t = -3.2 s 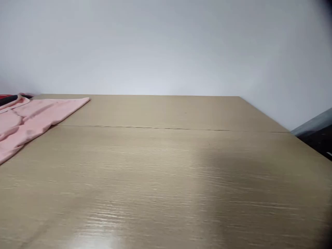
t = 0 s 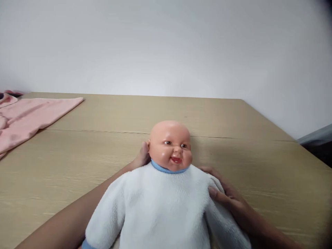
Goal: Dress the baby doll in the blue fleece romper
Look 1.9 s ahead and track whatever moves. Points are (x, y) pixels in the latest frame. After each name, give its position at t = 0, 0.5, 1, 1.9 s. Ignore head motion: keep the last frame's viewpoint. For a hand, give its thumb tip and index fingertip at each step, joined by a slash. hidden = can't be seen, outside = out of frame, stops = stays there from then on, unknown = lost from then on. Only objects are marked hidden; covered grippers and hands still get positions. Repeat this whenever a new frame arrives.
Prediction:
baby doll in white outfit: (166, 221) (168, 198) (168, 174) (168, 174)
right hand: (207, 187)/(195, 173) (207, 174)/(201, 159) (206, 177)/(204, 154) (208, 179)/(205, 156)

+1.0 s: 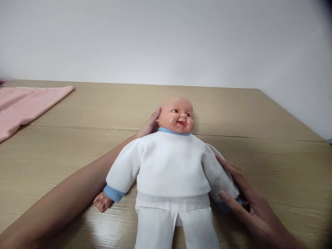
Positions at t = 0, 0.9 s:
left hand: (160, 106)/(177, 110) (162, 112)/(169, 108)

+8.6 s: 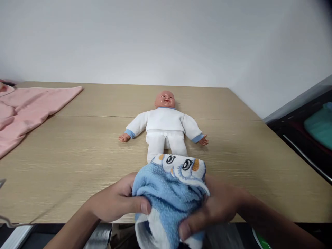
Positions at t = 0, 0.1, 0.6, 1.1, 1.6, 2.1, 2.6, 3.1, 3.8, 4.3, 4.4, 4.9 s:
blue fleece romper: (169, 197) (168, 195) (167, 183) (165, 188) (172, 193) (169, 194) (168, 206) (166, 204) (162, 213) (162, 205) (161, 204) (164, 204)
left hand: (152, 215)/(166, 204) (150, 207)/(161, 205) (156, 192)/(152, 190) (162, 184)/(157, 185) (147, 212)/(154, 192) (155, 206)/(153, 176) (148, 201)/(150, 203) (150, 200)/(154, 190) (148, 207)/(143, 173) (139, 212)/(147, 171) (136, 212)/(147, 171) (142, 204)/(148, 175)
right hand: outside/(157, 212) (181, 228)/(160, 207) (177, 187)/(176, 183) (161, 220)/(158, 194) (176, 187)/(164, 182) (176, 189)/(172, 176) (174, 202)/(166, 196) (177, 201)/(166, 190) (183, 211)/(162, 178) (171, 206)/(157, 177) (171, 206)/(157, 178) (175, 203)/(159, 182)

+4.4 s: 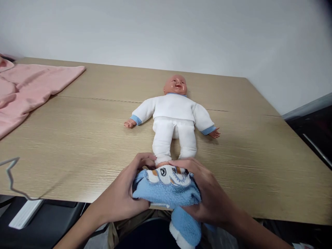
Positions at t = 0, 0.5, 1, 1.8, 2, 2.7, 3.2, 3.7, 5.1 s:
blue fleece romper: (169, 194) (171, 194) (173, 195) (178, 164) (179, 163) (191, 167) (196, 173) (199, 171) (206, 172)
left hand: (142, 198)/(155, 160) (147, 192)/(155, 164) (155, 193)/(155, 162) (159, 158)/(156, 151) (162, 162)/(159, 148) (167, 166)/(170, 133) (202, 166)/(192, 155) (197, 166)/(195, 163) (215, 186)/(201, 191)
right hand: (179, 197)/(167, 168) (181, 193)/(167, 172) (190, 191)/(167, 170) (176, 158)/(172, 143) (178, 165)/(175, 137) (206, 164)/(200, 159) (214, 174)/(208, 168) (212, 167)/(196, 162) (207, 178)/(198, 160)

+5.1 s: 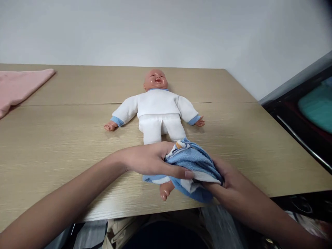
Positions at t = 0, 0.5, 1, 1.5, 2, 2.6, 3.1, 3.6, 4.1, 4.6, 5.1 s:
blue fleece romper: (192, 167) (188, 177) (185, 178) (182, 167) (183, 154) (169, 161) (167, 158) (165, 150) (165, 148) (165, 137) (165, 135)
left hand: (200, 181)/(187, 189) (184, 182)/(180, 170) (173, 170)/(176, 161) (174, 171)/(182, 153) (179, 159)/(178, 149) (154, 167)/(150, 150) (148, 164)/(145, 160) (147, 140)/(143, 138) (143, 142)/(144, 145) (151, 119)/(146, 125) (149, 116)/(144, 120)
right hand: (195, 173)/(185, 156) (188, 185)/(181, 182) (182, 183)/(174, 164) (183, 175)/(189, 159) (192, 157)/(192, 148) (189, 151)/(187, 150) (177, 137)/(175, 140) (172, 136)/(178, 140) (173, 131)/(174, 130) (173, 113)/(172, 118) (176, 112)/(178, 116)

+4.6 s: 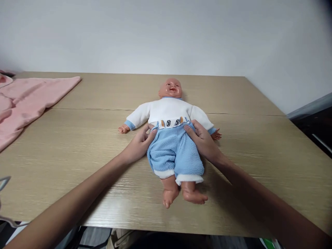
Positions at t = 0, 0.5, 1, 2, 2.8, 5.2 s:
baby doll in white outfit: (171, 122) (172, 123) (172, 125) (174, 131) (172, 124) (169, 121)
blue fleece romper: (175, 149) (174, 147) (173, 149) (175, 150) (173, 138) (171, 138)
left hand: (162, 130)/(156, 134) (160, 127)/(155, 130) (154, 137)/(153, 137) (151, 137)/(154, 134) (160, 113)/(156, 118) (145, 121)/(145, 122)
right hand: (184, 125)/(183, 129) (187, 124)/(190, 128) (194, 137)/(194, 138) (200, 137)/(199, 137) (181, 113)/(184, 117) (195, 116)/(196, 121)

